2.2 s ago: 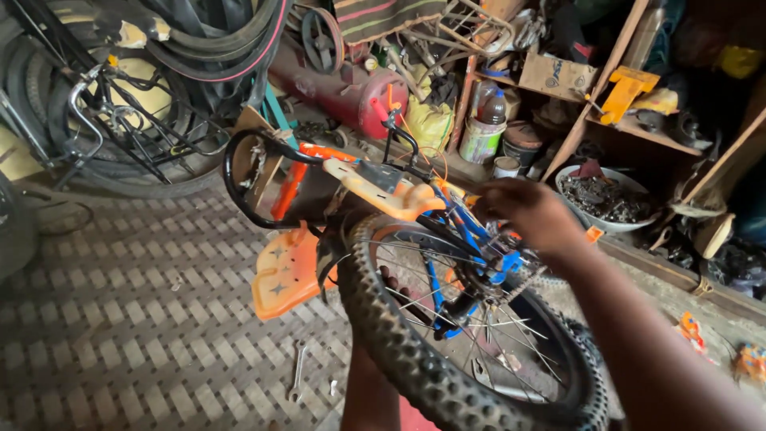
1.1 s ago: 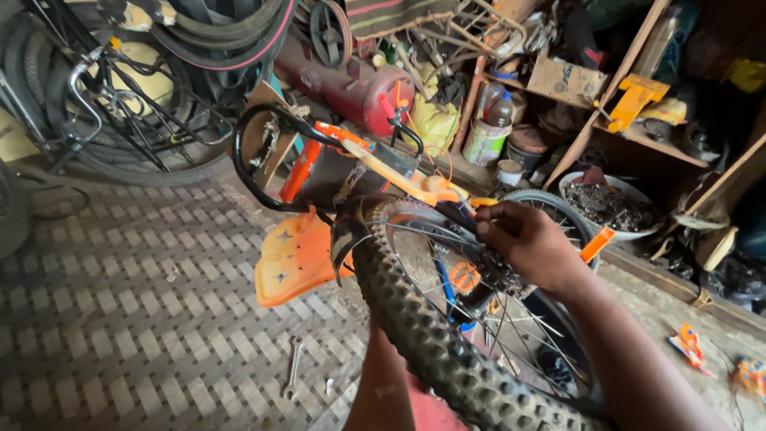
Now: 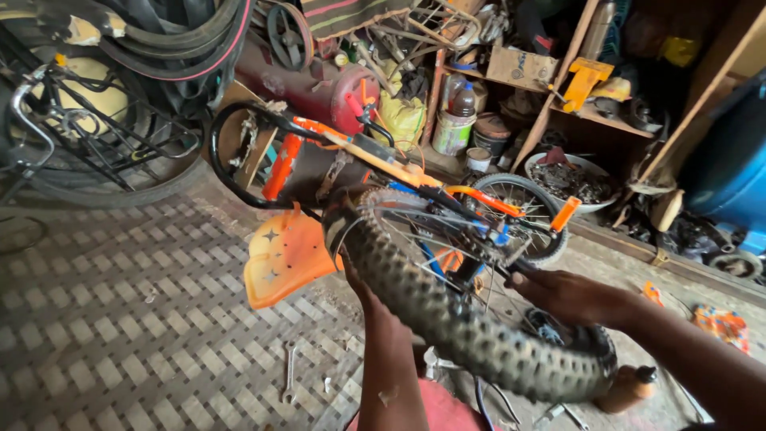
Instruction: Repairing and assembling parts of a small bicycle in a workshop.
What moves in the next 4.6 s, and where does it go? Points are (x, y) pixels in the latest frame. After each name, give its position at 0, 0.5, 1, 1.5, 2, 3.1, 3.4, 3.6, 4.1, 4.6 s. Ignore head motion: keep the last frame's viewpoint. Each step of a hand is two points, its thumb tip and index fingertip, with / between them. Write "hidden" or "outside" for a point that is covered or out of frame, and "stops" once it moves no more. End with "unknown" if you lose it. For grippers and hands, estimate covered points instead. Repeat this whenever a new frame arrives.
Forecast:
small blue and orange bicycle: (425, 239) (426, 236) (418, 231) (407, 231) (381, 238) (474, 197) (498, 205) (489, 199) (457, 227) (457, 229)
left hand: (342, 245)/(364, 227) (360, 231)/(386, 218) (374, 258)/(398, 249) (364, 271)/(385, 265) (294, 274)/(312, 271) (274, 100)/(315, 142) (292, 100)/(323, 119) (256, 113)/(297, 119) (211, 173)/(253, 175) (380, 185)/(351, 173)
right hand: (517, 279)/(516, 281) (511, 211)/(492, 239) (565, 176)/(530, 209) (474, 189)/(476, 196) (266, 160)/(286, 132) (355, 68)/(380, 79) (346, 116)/(369, 108) (324, 179)/(342, 134) (368, 222)/(376, 192) (387, 242)/(386, 199)

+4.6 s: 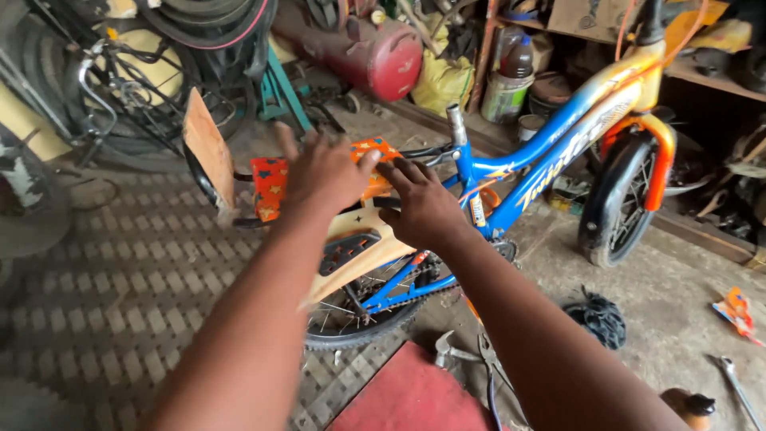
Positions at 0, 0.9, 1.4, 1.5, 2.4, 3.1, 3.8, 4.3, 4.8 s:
small blue and orange bicycle: (467, 204) (458, 223) (462, 223) (465, 217) (461, 229) (454, 219) (451, 227) (457, 219) (453, 219)
small steel spanner: hidden outside outside outside (484, 187) (481, 218) (478, 245) (473, 242) (474, 238)
left hand: (376, 150)/(348, 136) (360, 185)/(333, 162) (360, 186)/(333, 161) (366, 186)/(338, 160) (372, 194)/(341, 165) (390, 287)/(382, 272) (399, 299)/(387, 276) (409, 297)/(392, 286) (403, 301)/(392, 289)
right hand: (384, 215)/(385, 167) (501, 230)/(508, 225) outside outside (481, 188)/(485, 176) (449, 193)/(456, 181) (468, 264)/(470, 270) (466, 260)/(460, 253) (457, 245)/(454, 237)

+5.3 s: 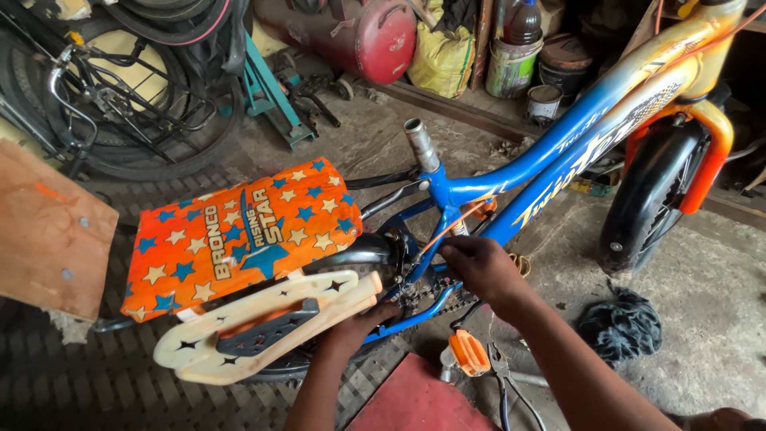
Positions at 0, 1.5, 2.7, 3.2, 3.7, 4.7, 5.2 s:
small steel spanner: (439, 267) (440, 247) (410, 278) (453, 246) (438, 232) (433, 266) (463, 232)
left hand: (397, 311)/(381, 287) (387, 300)/(370, 272) (399, 299)/(390, 268) (394, 304)/(378, 277) (382, 305)/(380, 296) (383, 300)/(376, 291) (391, 302)/(374, 280)
right hand: (445, 251)/(440, 246) (437, 258)/(433, 268) (416, 260)/(411, 276) (448, 257)/(445, 262) (427, 242)/(423, 252) (439, 262)/(445, 263) (449, 236)/(448, 247)

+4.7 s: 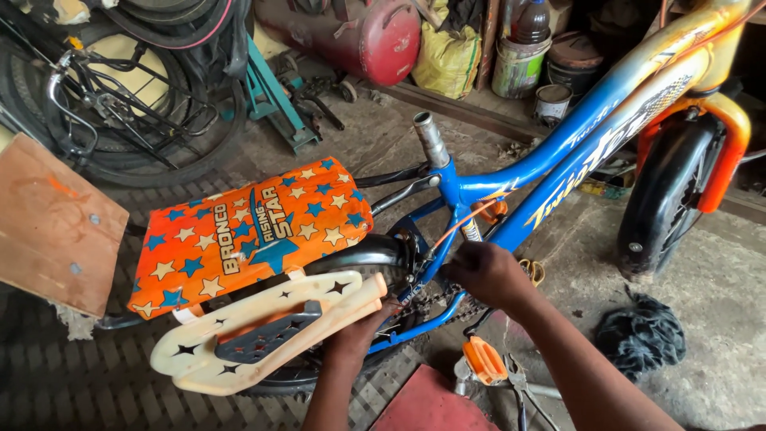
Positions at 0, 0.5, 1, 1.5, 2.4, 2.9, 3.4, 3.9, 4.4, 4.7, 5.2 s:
small steel spanner: (445, 271) (476, 236) (445, 275) (445, 275) (443, 277) (457, 273) (448, 272) (442, 271) (455, 268) (440, 279) (464, 265)
left hand: (393, 306)/(386, 296) (401, 307)/(384, 284) (403, 313)/(381, 280) (404, 314)/(385, 284) (400, 311)/(376, 280) (403, 313)/(381, 283) (402, 310)/(377, 278) (402, 310)/(379, 278) (407, 315)/(389, 289) (407, 314)/(386, 286) (407, 323)/(393, 304)
right hand: (451, 266)/(457, 267) (463, 240)/(461, 251) (456, 272)/(449, 256) (433, 280)/(428, 271) (478, 259)/(470, 261) (474, 224)/(471, 226) (473, 270)/(464, 267) (457, 265)/(461, 253) (485, 253)/(483, 250) (452, 288)/(444, 283) (559, 181)/(550, 193)

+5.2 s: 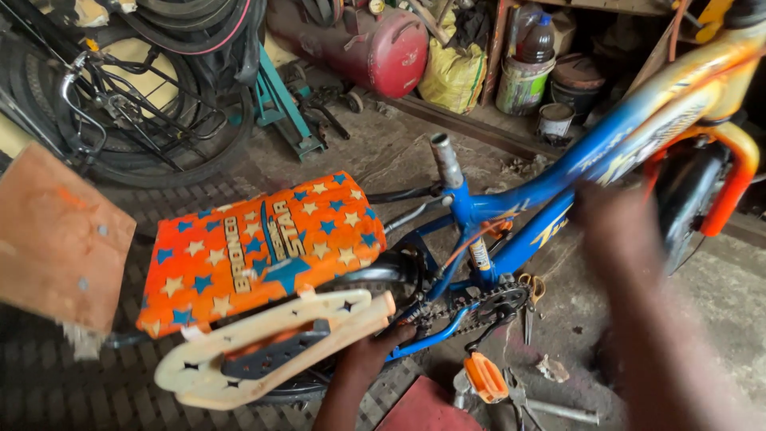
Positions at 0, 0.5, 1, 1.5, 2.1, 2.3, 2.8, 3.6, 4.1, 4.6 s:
small blue and orange bicycle: (469, 233) (469, 232) (467, 229) (466, 231) (467, 230) (463, 227) (452, 224) (456, 209) (451, 211) (403, 245)
small steel spanner: (466, 276) (489, 262) (448, 294) (457, 286) (501, 346) (520, 317) (478, 287) (520, 313) (544, 329) (492, 310)
left hand: (408, 334)/(395, 314) (411, 332)/(402, 318) (409, 326)/(382, 294) (413, 328)/(388, 299) (398, 317)/(381, 297) (373, 307)/(367, 295) (362, 298)/(352, 286) (358, 305)/(345, 294) (358, 295)/(352, 282) (341, 309)/(343, 303)
right hand: (560, 196)/(551, 207) (520, 255)/(500, 261) (464, 299)/(454, 290) (465, 269)/(465, 264) (520, 344)/(517, 346) (522, 319)/(523, 315) (496, 285)/(494, 273) (515, 407)/(517, 371) (548, 302)/(546, 306) (395, 376)/(396, 370)

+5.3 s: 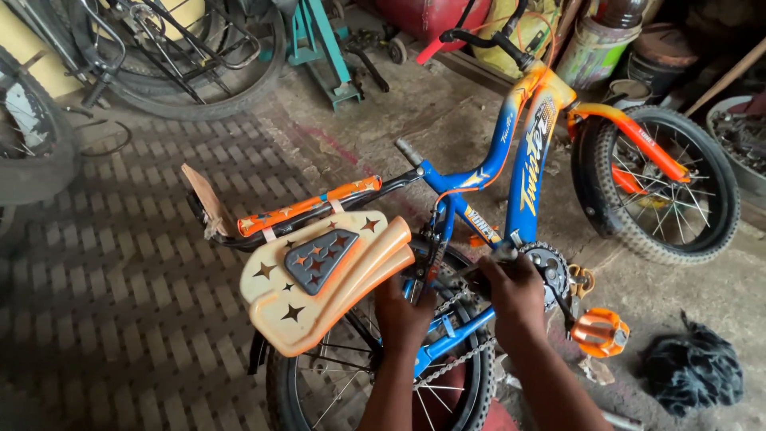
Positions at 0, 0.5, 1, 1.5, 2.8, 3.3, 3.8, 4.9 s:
small steel spanner: (469, 269) (462, 283) (462, 297) (444, 250) hidden (433, 245) (436, 250) (427, 248)
left hand: (432, 288)/(398, 259) (405, 271)/(413, 282) (409, 263)/(421, 268) (417, 264)/(436, 268) (419, 260)/(433, 259) (420, 262)/(443, 276) (422, 258)/(441, 276) (420, 262)/(440, 262)
right hand: (486, 261)/(489, 257) (491, 284)/(500, 276) (489, 298)/(482, 293) (456, 231)/(455, 226) (399, 284)/(383, 275) (423, 213)/(422, 203) (431, 214)/(432, 210) (434, 269)/(433, 260)

